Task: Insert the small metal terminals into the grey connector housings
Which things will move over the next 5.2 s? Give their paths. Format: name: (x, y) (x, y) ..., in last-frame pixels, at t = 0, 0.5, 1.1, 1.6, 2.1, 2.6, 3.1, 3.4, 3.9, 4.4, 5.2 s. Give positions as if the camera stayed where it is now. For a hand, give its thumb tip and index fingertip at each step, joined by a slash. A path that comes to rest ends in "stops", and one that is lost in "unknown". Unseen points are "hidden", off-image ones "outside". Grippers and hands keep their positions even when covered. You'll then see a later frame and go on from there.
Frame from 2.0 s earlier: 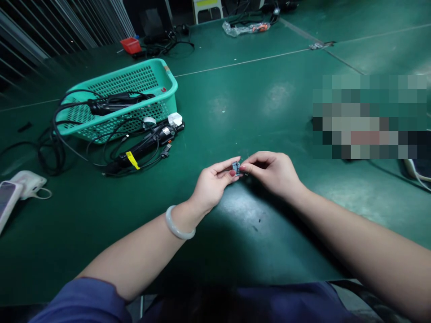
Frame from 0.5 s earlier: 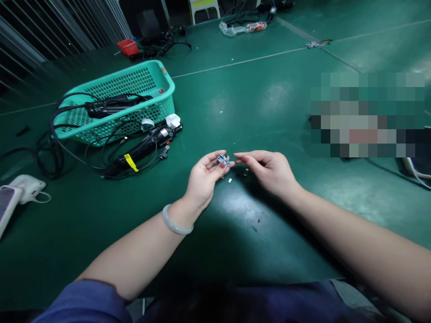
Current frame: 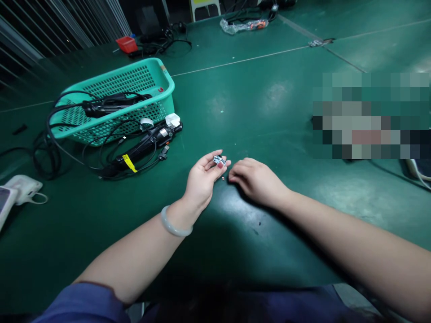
grey connector housing: (220, 161) (232, 171) (234, 173) (233, 173) (235, 176) (218, 161) (218, 161) (229, 168) (233, 173) (234, 174) (227, 166)
small flat metal terminal: (230, 180) (239, 166) (239, 170) (238, 172) hidden hidden hidden hidden hidden hidden hidden
small copper terminal: (223, 179) (223, 179) (223, 179) (223, 179) (223, 179) (223, 179) (225, 179) (235, 167) (237, 171) (238, 171) hidden
left hand: (225, 163)/(221, 152) (243, 177)/(230, 164) (244, 180)/(231, 167) (244, 181)/(231, 169) (248, 185)/(233, 172) (224, 163)/(216, 158) (223, 163)/(214, 158) (237, 173)/(224, 165) (244, 180)/(230, 170) (241, 176)/(232, 169) (232, 168)/(228, 156)
right hand: (232, 176)/(230, 182) (240, 163)/(238, 168) (245, 167)/(235, 162) (246, 169)/(231, 160) (249, 170)/(227, 164) (246, 164)/(234, 152) (226, 177)/(226, 176) (241, 165)/(235, 166) (240, 171)/(237, 173) (240, 173)/(235, 170) (239, 169)/(240, 171)

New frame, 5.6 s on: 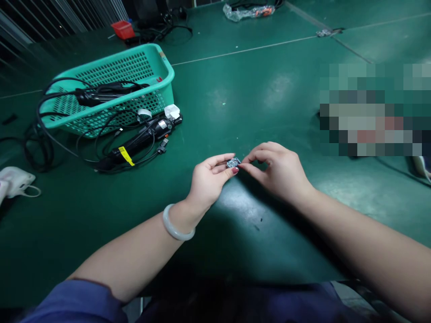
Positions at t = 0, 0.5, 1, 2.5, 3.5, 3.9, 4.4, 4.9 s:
grey connector housing: (233, 163) (230, 160) (230, 159) (234, 165) (157, 181) hidden hidden hidden
grey connector housing: hidden hidden hidden hidden hidden hidden (222, 147) (235, 161)
rectangular metal clip: (249, 168) (249, 168) (246, 164) (240, 165) hidden hidden hidden hidden
left hand: (241, 167)/(235, 154) (235, 161)/(231, 151) (235, 162)/(232, 151) (241, 169)/(233, 160) (155, 178)/(155, 173) (165, 174)/(165, 169) (227, 143)/(232, 142) (238, 154)/(240, 153)
right hand: (242, 163)/(243, 165) (248, 156)/(240, 156) (251, 163)/(244, 162) (246, 161)/(242, 166) (241, 157)/(237, 161) (240, 158)/(236, 163) (246, 161)/(237, 159) (260, 176)/(257, 173)

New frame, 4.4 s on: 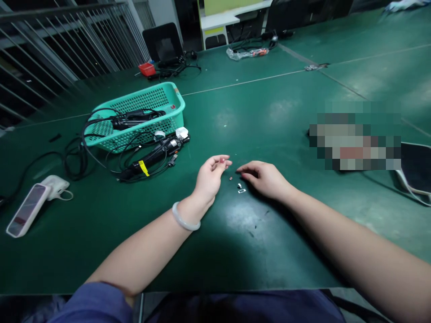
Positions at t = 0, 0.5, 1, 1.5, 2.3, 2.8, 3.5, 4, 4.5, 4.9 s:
grey connector housing: (222, 162) (232, 174) (224, 170) (227, 171) (235, 175) (233, 175) (235, 175) (233, 172) (234, 175) (236, 175)
small flat metal terminal: (239, 186) (239, 186) (236, 183) (235, 173) (238, 174) (237, 174) (239, 174) (236, 174) (236, 175) (241, 173)
left hand: (226, 159)/(230, 158) (234, 168)/(236, 168) (225, 167)/(227, 162) (230, 172)/(231, 163) (238, 178)/(239, 165) (237, 178)/(238, 165) (240, 180)/(240, 165) (237, 178)/(238, 165) (238, 179)/(239, 167) (241, 183)/(240, 165)
right hand: (243, 174)/(236, 173) (257, 188)/(254, 185) (241, 182)/(240, 187) (240, 175)/(235, 174) (242, 173)/(238, 174) (240, 175)/(237, 174) (242, 173)/(239, 176) (241, 174)/(238, 175) (243, 177)/(235, 175) (243, 172)/(240, 174)

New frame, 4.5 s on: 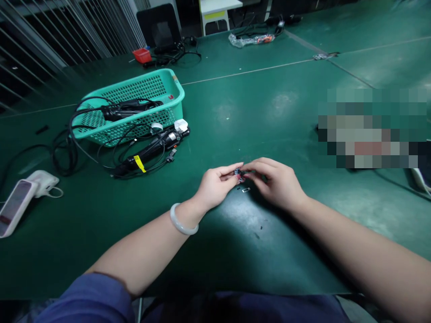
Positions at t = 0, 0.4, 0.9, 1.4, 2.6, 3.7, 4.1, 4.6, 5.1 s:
grey connector housing: (238, 172) (240, 172) (239, 172) (240, 173) (228, 166) (225, 162) (228, 164) (238, 174) (242, 178)
small copper terminal: (236, 178) (236, 178) (236, 178) (236, 178) (236, 178) (236, 178) (236, 177) (244, 171) (245, 174)
left hand: (243, 177)/(243, 163) (246, 181)/(244, 161) (244, 177)/(244, 162) (245, 178)/(245, 162) (230, 167)/(229, 157) (227, 164)/(222, 159) (229, 165)/(226, 159) (246, 175)/(240, 168) (243, 177)/(246, 172)
right hand: (248, 174)/(240, 173) (249, 169)/(245, 171) (245, 171)/(245, 174) (247, 171)/(246, 175) (243, 179)/(240, 184) (242, 173)/(238, 172) (237, 174)/(238, 179) (248, 170)/(245, 176) (249, 170)/(245, 177)

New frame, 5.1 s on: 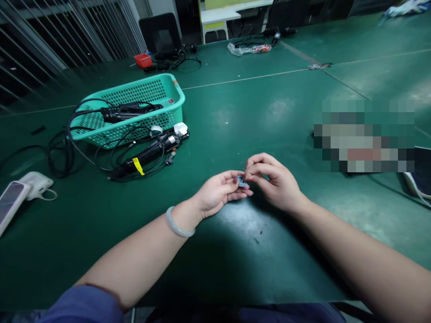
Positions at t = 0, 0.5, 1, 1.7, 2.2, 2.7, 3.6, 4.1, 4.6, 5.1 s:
grey connector housing: (242, 182) (242, 182) (224, 167) (235, 174) (235, 175) (232, 172) (230, 170) (231, 171) (234, 174) (236, 176)
small dark terminal: hidden hidden (237, 192) (242, 176) (242, 175) hidden hidden hidden hidden hidden
rectangular metal clip: (244, 193) (244, 193) (244, 193) (244, 193) (244, 193) (244, 193) (240, 185) (240, 180) (243, 173) (241, 176)
left hand: (243, 180)/(245, 176) (243, 180)/(242, 175) (225, 167)/(226, 159) (243, 181)/(232, 172) (246, 184)/(232, 174) (238, 175)/(230, 168) (235, 173)/(229, 166) (236, 174)/(229, 167) (241, 179)/(234, 169) (244, 184)/(237, 173)
right hand: (248, 174)/(245, 180) (248, 172)/(244, 175) (238, 193)/(236, 190) (244, 179)/(241, 181) (247, 181)/(241, 181) (248, 173)/(242, 166) (243, 183)/(240, 184) (244, 178)/(241, 176) (248, 171)/(246, 176) (245, 174)/(241, 178)

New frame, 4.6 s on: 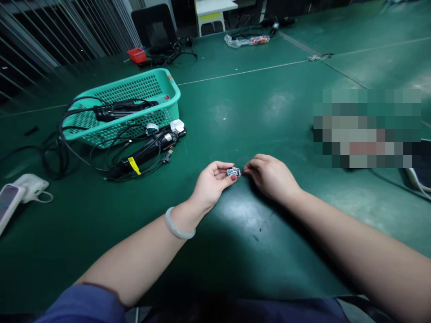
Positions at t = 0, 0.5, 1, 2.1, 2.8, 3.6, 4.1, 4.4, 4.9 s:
grey connector housing: hidden hidden hidden (163, 190) (219, 164) (234, 172) (231, 171) (232, 171) (234, 175)
left hand: (240, 176)/(232, 167) (243, 182)/(235, 170) (235, 173)/(229, 164) (168, 192)/(167, 185) (221, 161)/(221, 157) (240, 175)/(239, 165) (236, 174)/(236, 163) (236, 175)/(236, 162) (240, 182)/(238, 163)
right hand: (247, 168)/(246, 173) (244, 171)/(240, 176) (246, 167)/(239, 169) (245, 167)/(241, 170) (248, 173)/(238, 173) (238, 174)/(242, 176) (239, 174)/(235, 174) (238, 172)/(237, 174) (243, 170)/(239, 175)

